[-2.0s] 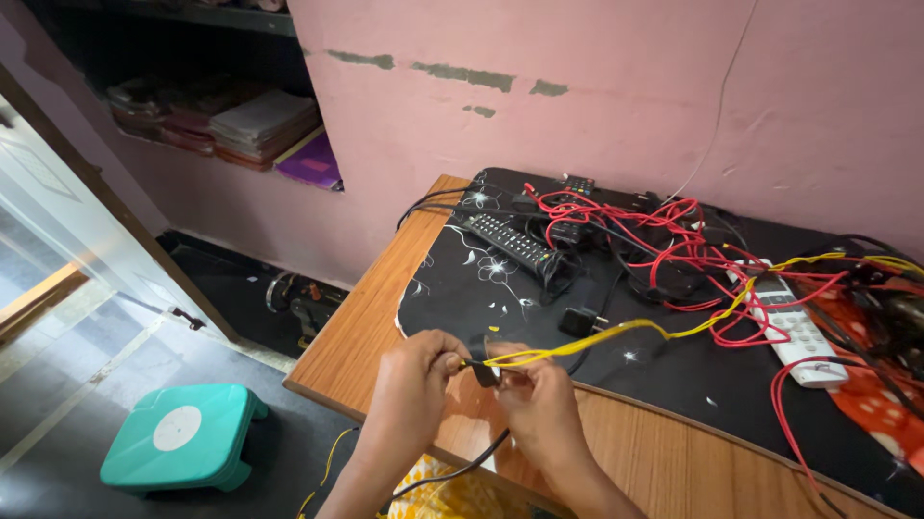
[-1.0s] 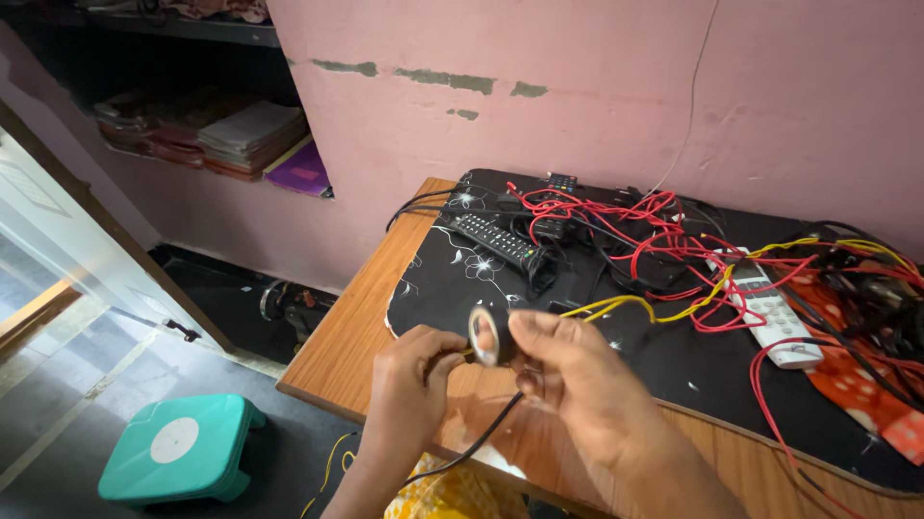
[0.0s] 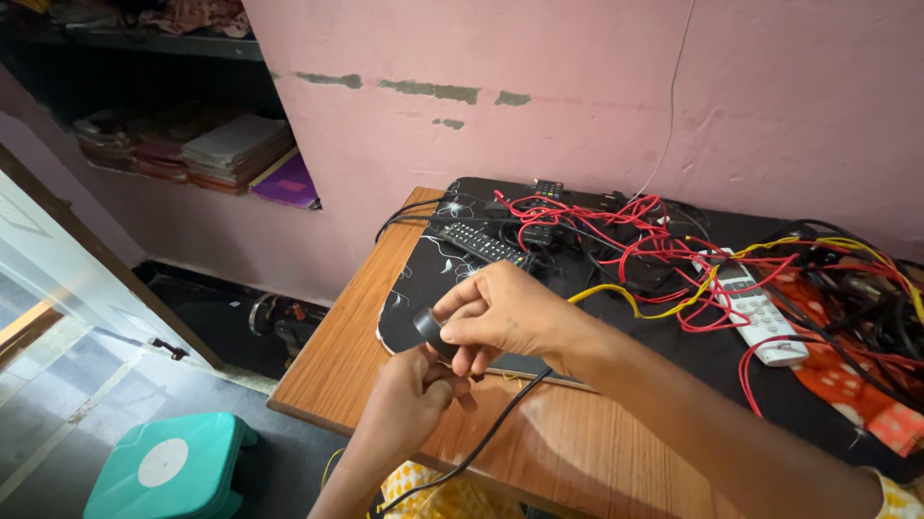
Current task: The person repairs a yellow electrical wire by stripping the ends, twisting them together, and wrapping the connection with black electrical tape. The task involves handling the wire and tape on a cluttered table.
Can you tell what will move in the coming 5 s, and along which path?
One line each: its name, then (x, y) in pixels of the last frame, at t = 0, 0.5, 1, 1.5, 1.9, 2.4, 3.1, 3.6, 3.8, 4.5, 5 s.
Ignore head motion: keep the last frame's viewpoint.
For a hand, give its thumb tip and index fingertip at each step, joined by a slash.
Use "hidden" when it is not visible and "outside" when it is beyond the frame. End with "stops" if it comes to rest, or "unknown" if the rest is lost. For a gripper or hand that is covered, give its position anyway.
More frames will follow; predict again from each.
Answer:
black electrical tape roll: (435, 330) (455, 313) (462, 312) (459, 318) (462, 328) (464, 338) (494, 400) (481, 346) (484, 336) (504, 350) (513, 391)
yellow electrical wire: (606, 288) (618, 292) (586, 365) (562, 355) (632, 312) (605, 289) (588, 282) (615, 330) (605, 314) (618, 322) (624, 346)
left hand: (459, 380)/(464, 367) (465, 374)/(465, 374) (472, 378)/(464, 372) (466, 370)/(444, 373) (456, 371)/(445, 355) (445, 364)/(456, 361) (452, 350)/(461, 345) (479, 371)/(482, 365) (479, 378)/(458, 350) (494, 378)/(499, 375) (481, 370)/(497, 367)
right hand: (449, 331)/(436, 322) (452, 304)/(446, 293) (459, 292)/(457, 288) (460, 301)/(458, 297) (463, 310)/(460, 307) (471, 329)/(469, 326) (517, 427)/(501, 413) (501, 373)/(486, 353) (505, 367)/(487, 350) (521, 371)/(495, 350) (535, 390)/(533, 398)

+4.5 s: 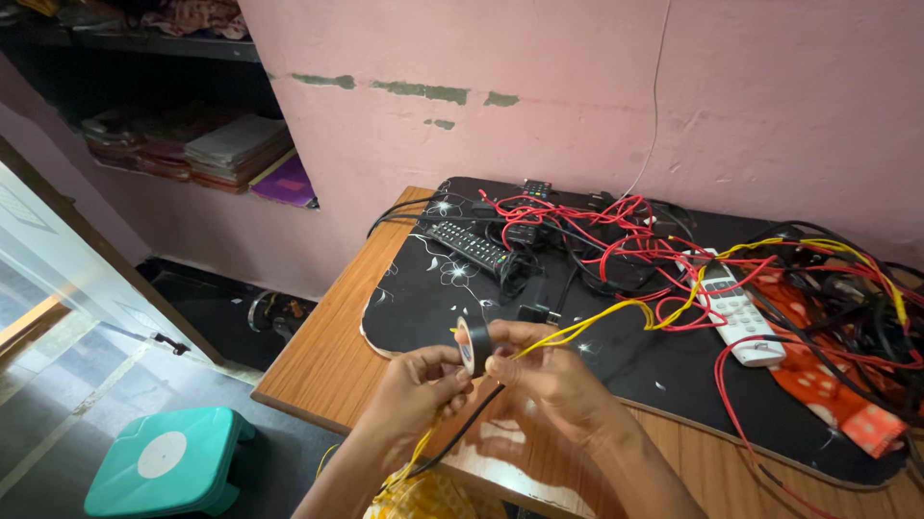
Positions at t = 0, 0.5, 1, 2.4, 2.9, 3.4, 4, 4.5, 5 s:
black electrical tape roll: (474, 346) (481, 386) (457, 359) (471, 368) (464, 349) (467, 364) (471, 363) (468, 359) (476, 338)
yellow electrical wire: (592, 320) (598, 343) (596, 361) (590, 342) (593, 343) (590, 344) (594, 344) (600, 364) (605, 334)
left hand: (469, 374)/(475, 372) (458, 367)/(474, 363) (450, 329)/(453, 320) (449, 353)/(450, 356) (453, 369)/(459, 373) (450, 344)/(468, 335) (442, 335)/(451, 322) (447, 340)/(448, 337) (461, 362)/(467, 364)
right hand: (489, 366)/(466, 346) (502, 385)/(501, 393) (484, 383)/(479, 367) (497, 346)/(484, 366) (546, 279)/(475, 343) (555, 287)/(511, 306) (493, 346)/(480, 360) (468, 375)/(464, 333) (480, 366)/(482, 327)

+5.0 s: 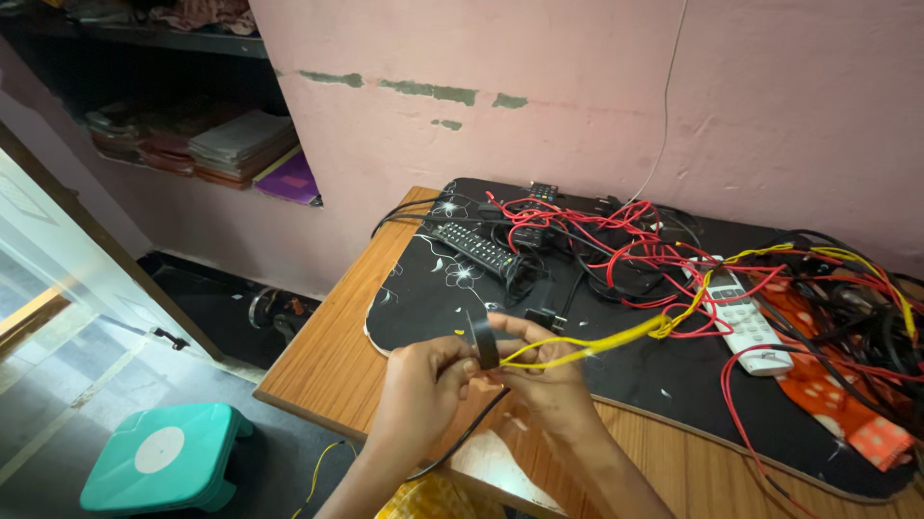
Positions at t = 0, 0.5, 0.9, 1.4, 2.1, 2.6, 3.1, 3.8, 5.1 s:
black electrical tape roll: (482, 340) (477, 397) (473, 373) (482, 336) (479, 372) (487, 377) (501, 387) (505, 373) (511, 353)
yellow electrical wire: (614, 340) (612, 396) (611, 362) (604, 314) (610, 342) (617, 374) (623, 379) (625, 363) (618, 345)
left hand: (467, 365)/(473, 367) (457, 353)/(465, 360) (452, 341)/(455, 343) (466, 361)/(467, 371) (454, 347)/(454, 353) (462, 356)/(462, 351) (473, 360)/(477, 355) (483, 368)/(483, 348) (471, 345)/(475, 340)
right hand: (486, 369)/(488, 329) (487, 390)/(487, 365) (496, 366)/(474, 383) (489, 368)/(497, 348) (528, 358)/(493, 359) (502, 378)/(495, 369) (510, 371)/(516, 375) (502, 390)/(496, 372) (478, 355)/(499, 347)

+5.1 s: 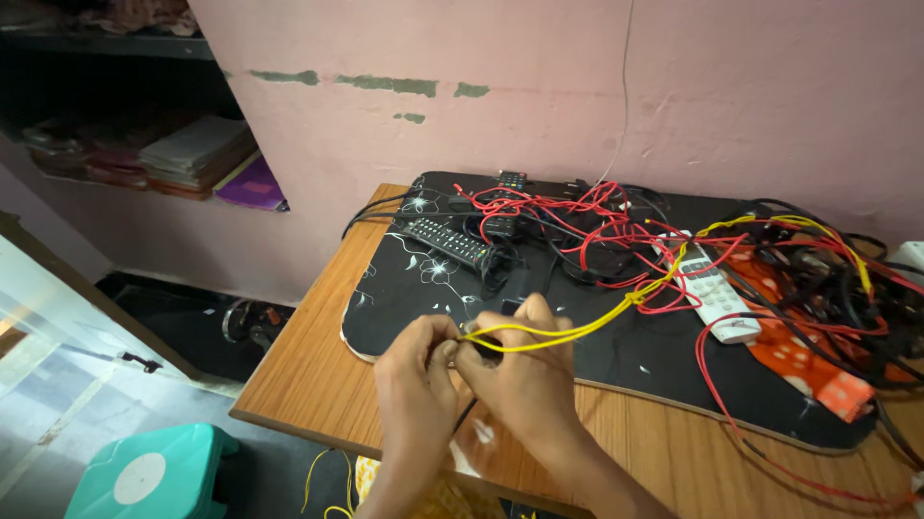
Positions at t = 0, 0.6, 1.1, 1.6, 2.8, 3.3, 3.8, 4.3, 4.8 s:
black electrical tape roll: (484, 346) (498, 342) (530, 363) (560, 383) (783, 380) stops
yellow electrical wire: (592, 326) (593, 284) (620, 299) (558, 327) (496, 319) (469, 323) (461, 316) (488, 294) (472, 301)
left hand: (447, 340)/(451, 335) (466, 341)/(450, 344) (489, 402)/(466, 403) (425, 328)/(417, 321) (348, 316)/(354, 298) (347, 309)/(342, 308) (345, 347)/(358, 341) (365, 326)/(370, 343) (303, 333)/(286, 361)
right hand: (455, 350)/(476, 339) (472, 343)/(481, 340) (523, 268)/(537, 281) (542, 398)/(547, 368) (762, 384)/(787, 398) (560, 353)/(564, 308) (554, 314)/(550, 311) (608, 262)/(608, 271) (678, 262)/(674, 258)

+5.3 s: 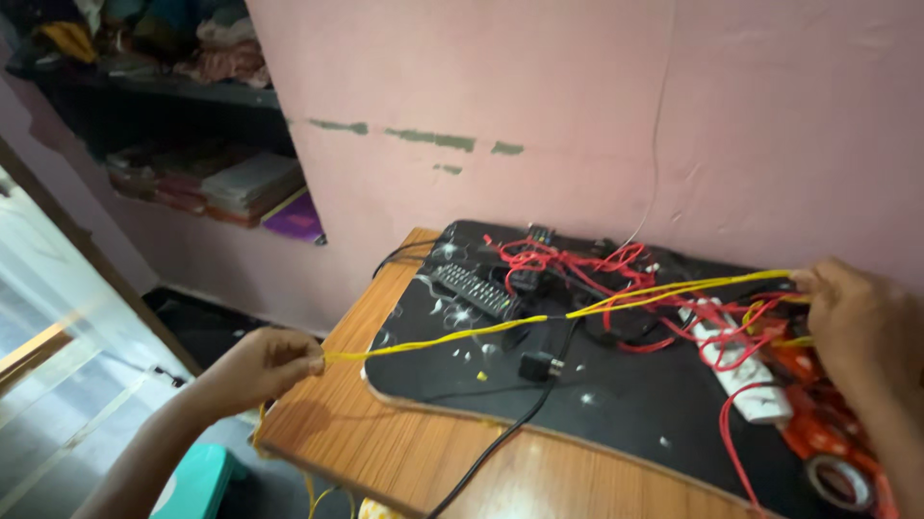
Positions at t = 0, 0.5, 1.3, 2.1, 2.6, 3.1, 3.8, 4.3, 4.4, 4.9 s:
yellow electrical wire: (556, 317) (585, 329) (541, 341) (522, 344) (522, 352) (519, 347) (522, 349) (527, 352) stops
left hand: (323, 367)/(315, 376) (356, 344)/(350, 348) (348, 356)/(356, 381) (336, 432)/(344, 448) (269, 455)/(274, 460) (191, 496)/(192, 505) (175, 507)/(169, 515) (360, 427)/(352, 398) (356, 414)/(352, 399) (345, 434)/(336, 407)
right hand: (803, 272)/(816, 288) (818, 311)/(831, 320) (392, 371)/(386, 340) (424, 345)/(417, 348) (426, 364)/(419, 374) (433, 359)/(427, 368) (426, 367)/(425, 373) (414, 385)/(419, 376) (421, 379)/(423, 375) (439, 369)/(438, 374)

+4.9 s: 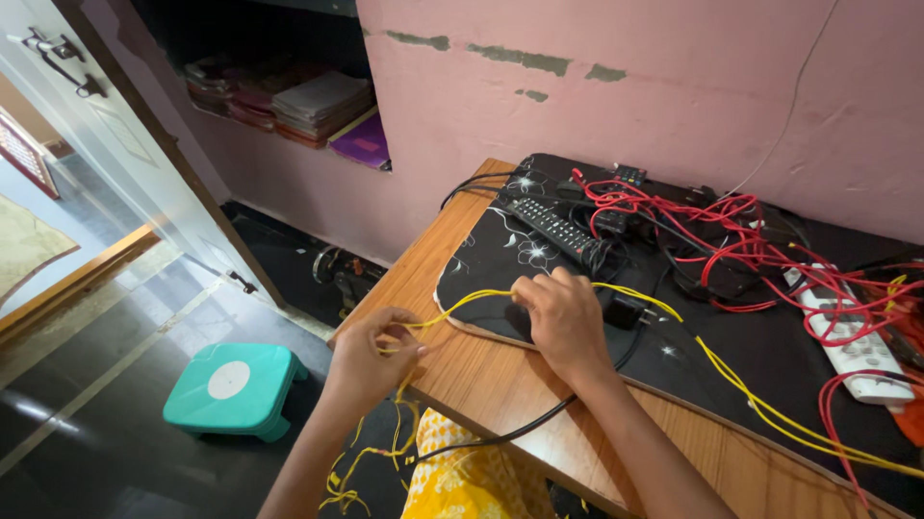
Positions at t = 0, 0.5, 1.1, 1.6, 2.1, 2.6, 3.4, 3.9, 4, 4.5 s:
yellow electrical wire: (621, 290) (635, 288) (637, 294) (638, 290) (640, 294) (629, 291) stops
left hand: (423, 347)/(415, 321) (423, 344)/(427, 356) (421, 368)/(420, 366) (399, 375)/(412, 349) (360, 397)/(385, 388) (341, 368)/(364, 376) (368, 388)/(371, 382) (347, 408)/(365, 404) (311, 407)/(336, 390) (349, 411)/(348, 413)
right hand: (522, 296)/(521, 302) (517, 290)/(526, 282) (527, 282)/(538, 290) (523, 284)/(534, 290) (522, 287)/(536, 293) (521, 288)/(534, 294) stops

